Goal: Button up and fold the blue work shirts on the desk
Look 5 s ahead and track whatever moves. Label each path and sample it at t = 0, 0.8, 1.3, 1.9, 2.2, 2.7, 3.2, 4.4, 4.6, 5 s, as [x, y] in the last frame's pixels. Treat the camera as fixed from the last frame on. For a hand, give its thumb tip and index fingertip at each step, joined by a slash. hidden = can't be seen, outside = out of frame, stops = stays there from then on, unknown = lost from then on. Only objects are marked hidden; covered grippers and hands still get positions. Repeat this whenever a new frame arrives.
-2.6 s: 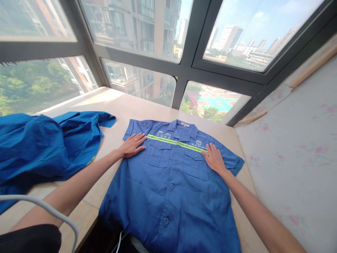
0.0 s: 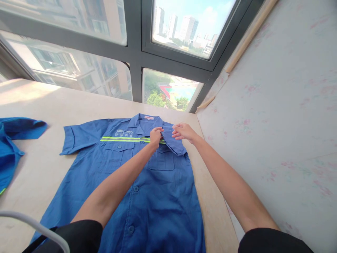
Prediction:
blue short-sleeved work shirt with reflective stripe: [138, 183] [137, 183] [138, 178] [137, 180] [136, 185] [140, 183] [144, 178] [135, 184] [135, 182] [139, 174]
left hand: [164, 131]/[165, 130] [163, 140]/[163, 130] [183, 141]/[181, 133] [183, 139]/[179, 130] [173, 137]/[169, 128] [87, 136]/[78, 128] [80, 140]/[68, 140] [107, 150]/[108, 142] [109, 158]/[108, 143] [109, 160]/[110, 146]
right hand: [172, 128]/[174, 129] [186, 156]/[182, 153] [178, 163]/[178, 152] [178, 164]/[180, 153] [179, 164]/[180, 153] [179, 163]/[180, 155] [121, 157]/[120, 149] [127, 133]/[129, 133] [121, 130]/[122, 122] [103, 132]/[108, 123]

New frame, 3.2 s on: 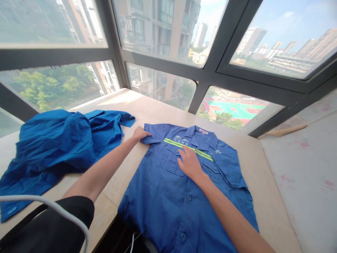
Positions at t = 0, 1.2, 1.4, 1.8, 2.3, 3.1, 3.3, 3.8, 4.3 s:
left hand: [152, 134]/[144, 132] [171, 149]/[170, 142] [169, 155]/[169, 143] [170, 157]/[170, 146] [168, 167]/[167, 151] [167, 168]/[166, 155] [164, 163]/[160, 153] [158, 158]/[152, 150] [155, 155]/[148, 147]
right hand: [180, 158]/[178, 151] [186, 139]/[185, 139] [182, 135]/[183, 128] [165, 132]/[169, 126] [166, 131]/[170, 125] [159, 145]/[160, 138] [159, 147]/[160, 139] [162, 159]/[161, 146] [162, 160]/[162, 148]

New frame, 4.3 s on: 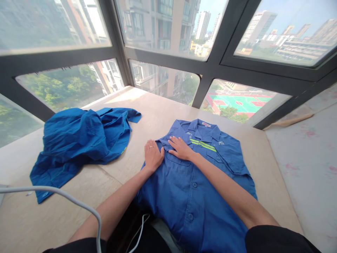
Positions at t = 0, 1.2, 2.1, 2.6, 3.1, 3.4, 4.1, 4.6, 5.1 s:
blue short-sleeved work shirt with reflective stripe: [195, 180] [196, 171] [194, 178] [194, 180] [194, 178] [196, 174] [198, 174] [201, 174] [203, 176]
left hand: [162, 148]/[155, 141] [167, 150]/[161, 141] [168, 150]/[160, 140] [169, 149]/[161, 139] [172, 145]/[164, 135] [174, 141]/[167, 132] [177, 201]/[187, 183] [159, 216]/[186, 208] [164, 216]/[183, 209]
right hand: [169, 152]/[168, 141] [172, 126]/[175, 120] [170, 136]/[172, 129] [195, 164]/[201, 153] unknown

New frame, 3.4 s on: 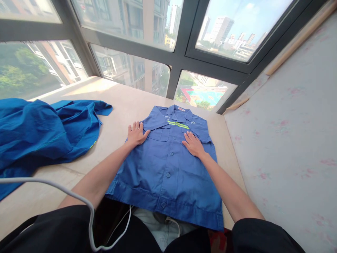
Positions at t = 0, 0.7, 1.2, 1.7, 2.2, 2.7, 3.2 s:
left hand: [149, 130]/[141, 123] [153, 181]/[161, 164] [138, 199]/[161, 185] [142, 197]/[159, 186] [139, 198]/[147, 194] [149, 194]/[153, 189] [125, 192]/[132, 187]
right hand: [183, 141]/[184, 134] [179, 159]/[177, 151] [186, 205]/[184, 185] [185, 224]/[185, 190] [195, 218]/[185, 209] [200, 206]/[195, 200] [219, 212]/[211, 207]

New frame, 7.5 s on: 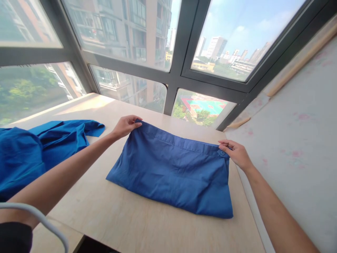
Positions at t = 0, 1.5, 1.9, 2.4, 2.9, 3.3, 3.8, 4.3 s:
blue short-sleeved work shirt with reflective stripe: [175, 169] [171, 166] [172, 163] [173, 165] [171, 163] [172, 162] [171, 164] [170, 168]
left hand: [143, 124]/[142, 121] [175, 144]/[174, 136] [161, 139]/[158, 131] [153, 139]/[154, 133] [157, 143]/[152, 134] [175, 194]/[176, 171] [139, 176]/[141, 160] [127, 178]/[125, 165]
right hand: [219, 146]/[218, 143] [174, 145]/[177, 139] [191, 150]/[195, 143] [196, 151]/[200, 145] [196, 150]/[200, 144] [167, 170]/[168, 158] [192, 185]/[195, 172] [202, 193]/[205, 179]

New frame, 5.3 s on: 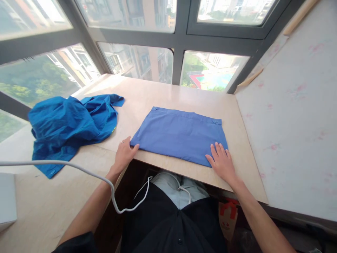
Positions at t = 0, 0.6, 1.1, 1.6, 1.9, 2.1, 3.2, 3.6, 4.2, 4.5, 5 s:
blue short-sleeved work shirt with reflective stripe: [180, 136] [181, 137] [178, 134] [178, 132] [176, 132] [179, 132] [182, 129] [173, 122] [180, 129] [183, 129] [187, 131]
left hand: [138, 144]/[131, 137] [130, 141]/[125, 138] [138, 139]/[133, 137] [137, 133]/[137, 131] [144, 127]/[148, 126] [151, 127]/[152, 123] [163, 129]/[163, 112] [167, 126]/[169, 107] [208, 146]/[208, 135] [211, 151]/[213, 141] [208, 159]/[214, 152]
right hand: [207, 156]/[212, 145] [209, 156]/[212, 146] [187, 143]/[188, 136] [159, 138]/[159, 131] [151, 124]/[153, 118] [151, 116]/[154, 114] [164, 96]/[166, 98] [161, 93]/[163, 93] [187, 109]/[188, 109] [192, 110]/[193, 110] [201, 115]/[201, 116]

